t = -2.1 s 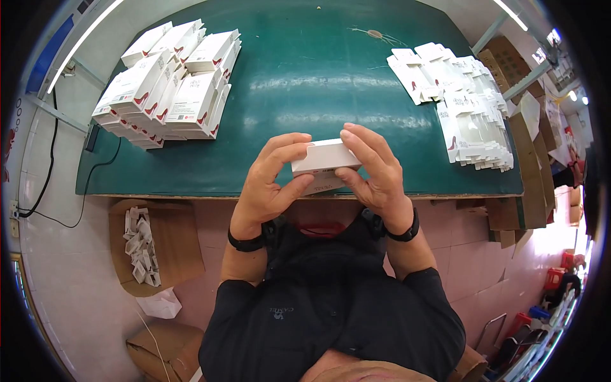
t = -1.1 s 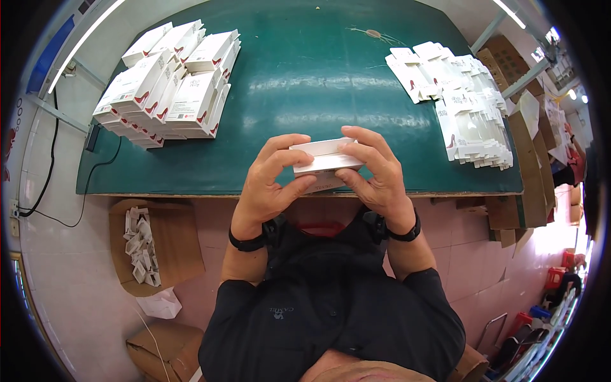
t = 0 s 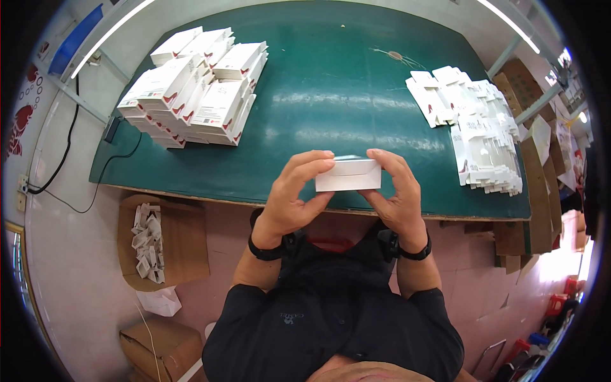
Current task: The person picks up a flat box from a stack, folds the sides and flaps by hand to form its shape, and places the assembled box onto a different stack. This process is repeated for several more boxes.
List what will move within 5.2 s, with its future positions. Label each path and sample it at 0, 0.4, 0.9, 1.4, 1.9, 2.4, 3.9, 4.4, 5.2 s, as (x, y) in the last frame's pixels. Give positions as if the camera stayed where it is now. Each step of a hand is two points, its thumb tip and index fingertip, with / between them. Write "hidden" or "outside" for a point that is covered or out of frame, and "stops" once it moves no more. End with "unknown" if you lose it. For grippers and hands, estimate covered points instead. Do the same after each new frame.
white windowed cardboard box: (347, 174) (333, 149) (306, 117) (270, 49) (242, 48) (236, 50) stops
white windowed cardboard box: (429, 98) (429, 98) (429, 98) (429, 98) (429, 98) (429, 98) (426, 96) (427, 98) (413, 110)
left hand: (330, 193)/(330, 166) (319, 182)/(333, 166) (299, 173)/(297, 153) (283, 177)/(277, 165) (283, 180)/(277, 169) (282, 181)/(277, 172) (277, 174)/(275, 168) stops
right hand: (360, 188)/(372, 151) (359, 173)/(364, 149) (344, 135)/(340, 122) (290, 59)/(292, 59) (256, 52)/(259, 56) (271, 62)/(274, 61) (432, 121)/(440, 124) (430, 121)/(436, 126) (417, 132)/(421, 133)

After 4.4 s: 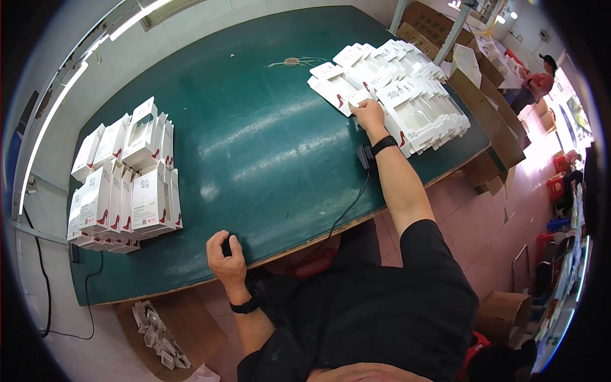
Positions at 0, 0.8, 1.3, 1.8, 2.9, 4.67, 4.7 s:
white windowed cardboard box: (339, 89) (328, 110) (326, 107) (271, 170) (254, 207) (277, 233) (278, 233)
left hand: (230, 237)/(225, 234) (232, 238)/(227, 234) (232, 236)/(227, 233) (259, 209)/(242, 195) (243, 217)/(256, 206) (273, 244)/(241, 227) (274, 244)/(242, 229)
right hand: (351, 109)/(359, 110) (342, 128)/(346, 127) (337, 118)/(350, 106) (301, 175)/(297, 157) (294, 206)/(272, 198) (302, 218)/(298, 190) (303, 218)/(298, 191)

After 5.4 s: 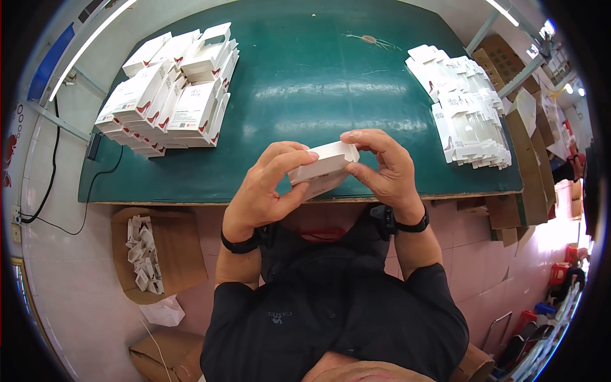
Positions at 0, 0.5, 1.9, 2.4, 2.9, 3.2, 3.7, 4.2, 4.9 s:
white windowed cardboard box: (323, 169) (321, 171) (319, 172) (322, 170) (322, 168) (323, 168) (324, 170) (329, 159) (277, 118)
left hand: (304, 184)/(315, 157) (302, 190)/(314, 170) (317, 191)/(323, 159) (321, 189)/(311, 148) (319, 187)/(313, 167) (320, 187)/(311, 167) (320, 190)/(312, 155) (314, 179)/(305, 144) (278, 169)/(271, 152)
right hand: (345, 168)/(349, 138) (345, 172)/(350, 152) (340, 180)/(336, 161) (338, 179)/(333, 156) (339, 178)/(337, 162) (337, 180)/(341, 162) (337, 179)/(342, 147) (343, 176)/(355, 132) (321, 133)/(309, 126)

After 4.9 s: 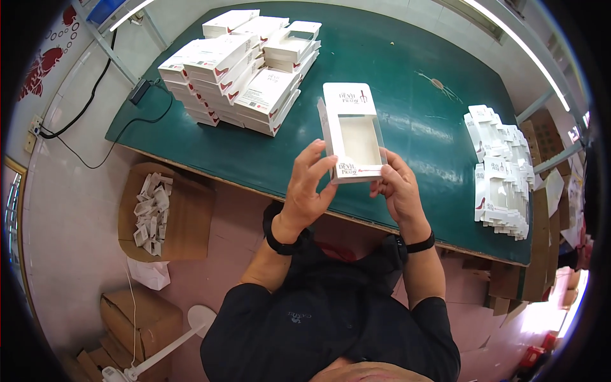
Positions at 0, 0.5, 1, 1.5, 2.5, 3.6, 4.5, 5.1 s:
white windowed cardboard box: (352, 134) (289, 80) (268, 83) stops
white windowed cardboard box: (496, 190) (496, 190) (496, 190) (496, 190) (496, 190) (483, 188) (476, 183) (465, 181)
left hand: (335, 181)/(340, 163) (295, 172)/(287, 158) (299, 175)/(293, 162) (299, 175)/(293, 162) (288, 173)/(285, 164) (325, 191)/(323, 180) (420, 214)/(426, 197) (450, 188)/(447, 185)
right hand: (386, 161)/(373, 150) (309, 107)/(308, 101) (282, 102)/(290, 100) (274, 101)/(288, 97) (444, 170)/(449, 165) (484, 207)/(500, 212) (472, 200)/(490, 203) (464, 199)/(476, 201)

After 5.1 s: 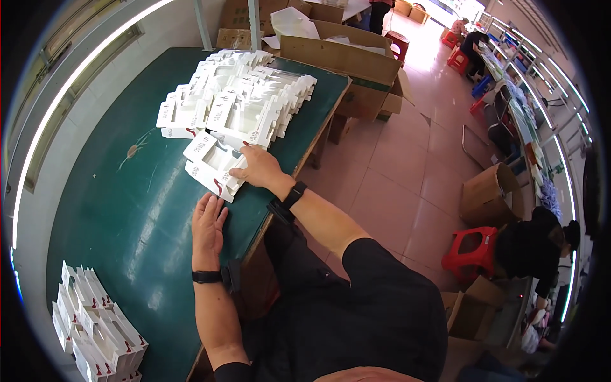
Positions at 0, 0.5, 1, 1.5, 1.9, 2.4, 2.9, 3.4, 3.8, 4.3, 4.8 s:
white windowed cardboard box: (217, 164) (187, 204) (170, 267) (172, 273) (167, 293) (168, 301) (170, 309) (165, 314) (171, 313) (172, 316) (172, 324)
left hand: (211, 198)/(212, 192) (189, 228)/(187, 219) (166, 281)/(168, 264) (167, 298)/(171, 281) (180, 299)/(149, 288) (181, 313)/(140, 302) (177, 319)/(139, 303) (174, 319)/(142, 304) (181, 319)/(146, 307) (192, 322)/(156, 314) (189, 325)/(154, 328)
right hand: (232, 173)/(243, 152) (219, 191)/(213, 185) (194, 251)/(177, 234) (187, 264)/(174, 256) (183, 289)/(167, 266) (187, 294)/(164, 261) (190, 309)/(162, 273) (179, 296)/(151, 268) (182, 295)/(166, 277) (189, 300)/(171, 281) (187, 302)/(169, 276)

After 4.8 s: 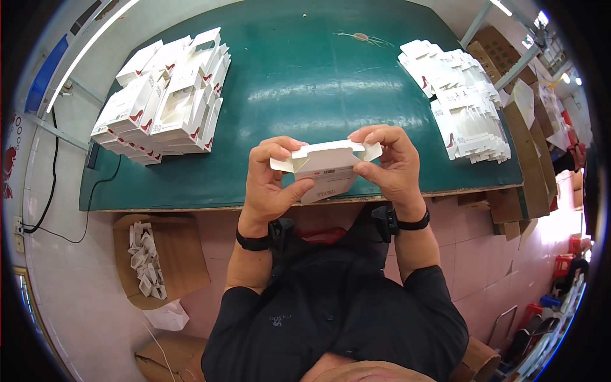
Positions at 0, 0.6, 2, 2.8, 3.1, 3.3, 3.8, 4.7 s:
white windowed cardboard box: (327, 170) (332, 174) (331, 173) (334, 171) (335, 176) (318, 162) (320, 154) (200, 37)
left hand: (314, 185)/(286, 150) (314, 192)/(322, 168) (323, 180)/(318, 152) (327, 182)/(323, 151) (322, 179)/(315, 146) (304, 171)/(289, 138) (310, 188)/(285, 144) (211, 43)/(180, 42)
right hand: (352, 172)/(368, 141) (352, 176)/(364, 140) (346, 174)/(344, 149) (348, 173)/(351, 144) (347, 178)/(354, 135) (346, 180)/(350, 141) (352, 160)/(343, 138) (349, 177)/(351, 161)

